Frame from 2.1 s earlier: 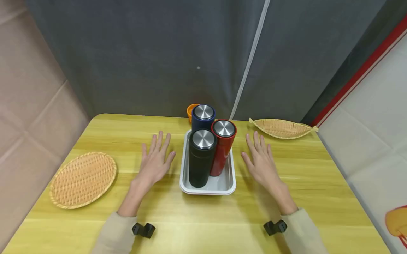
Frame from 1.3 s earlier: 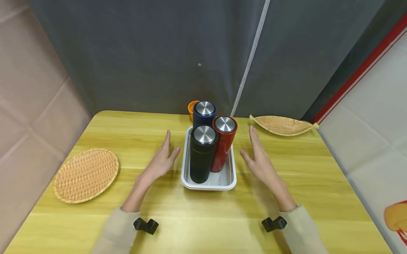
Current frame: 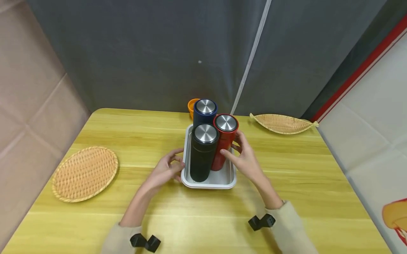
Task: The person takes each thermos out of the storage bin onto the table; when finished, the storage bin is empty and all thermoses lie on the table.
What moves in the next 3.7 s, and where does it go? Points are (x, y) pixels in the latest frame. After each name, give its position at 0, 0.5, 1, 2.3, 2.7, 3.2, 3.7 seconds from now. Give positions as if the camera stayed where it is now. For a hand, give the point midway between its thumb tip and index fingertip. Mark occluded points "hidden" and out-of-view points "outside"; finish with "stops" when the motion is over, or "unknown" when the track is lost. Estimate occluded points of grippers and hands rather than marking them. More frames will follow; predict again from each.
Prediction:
red thermos: (223, 143) (223, 143) (224, 140) (232, 130) (235, 122) (246, 116) (260, 116)
right hand: (226, 140) (224, 140) (226, 138) (234, 126) (238, 118) (252, 111) (265, 111)

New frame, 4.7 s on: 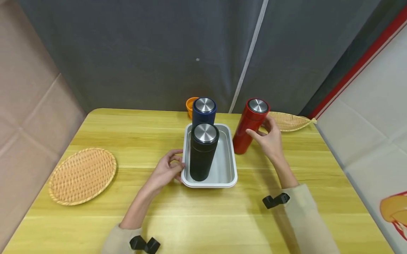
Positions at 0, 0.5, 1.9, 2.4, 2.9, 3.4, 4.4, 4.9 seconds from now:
right hand: (255, 122) (253, 122) (259, 131) (260, 143) (233, 152) (211, 152) (203, 153) (208, 150)

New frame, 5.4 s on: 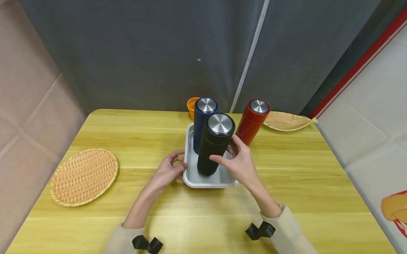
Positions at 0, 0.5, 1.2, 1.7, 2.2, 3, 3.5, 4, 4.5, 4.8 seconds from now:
black thermos: (214, 145) (219, 138) (232, 127) (243, 124) (254, 126) (277, 132) (279, 130) (274, 127) (270, 127) (270, 127)
right hand: (214, 146) (220, 138) (234, 129) (245, 124) (257, 125) (280, 131) (283, 129) (277, 126) (273, 126) (273, 126)

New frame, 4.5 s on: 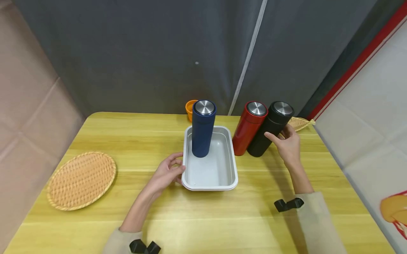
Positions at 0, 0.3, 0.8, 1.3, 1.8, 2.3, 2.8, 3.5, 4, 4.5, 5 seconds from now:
right hand: (272, 127) (272, 128) (271, 128) (272, 129) (279, 134) (274, 145) (240, 145) (209, 127) (203, 126) (205, 128) (210, 129)

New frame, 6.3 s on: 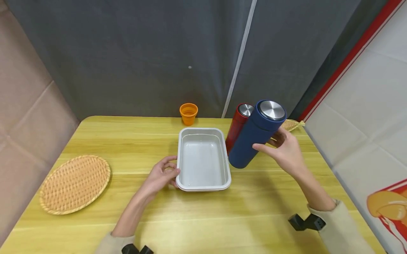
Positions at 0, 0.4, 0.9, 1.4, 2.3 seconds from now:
blue thermos: (256, 135) (268, 139) (283, 141) (287, 140) (281, 132)
right hand: (258, 135) (270, 139) (286, 141) (291, 136) (285, 129)

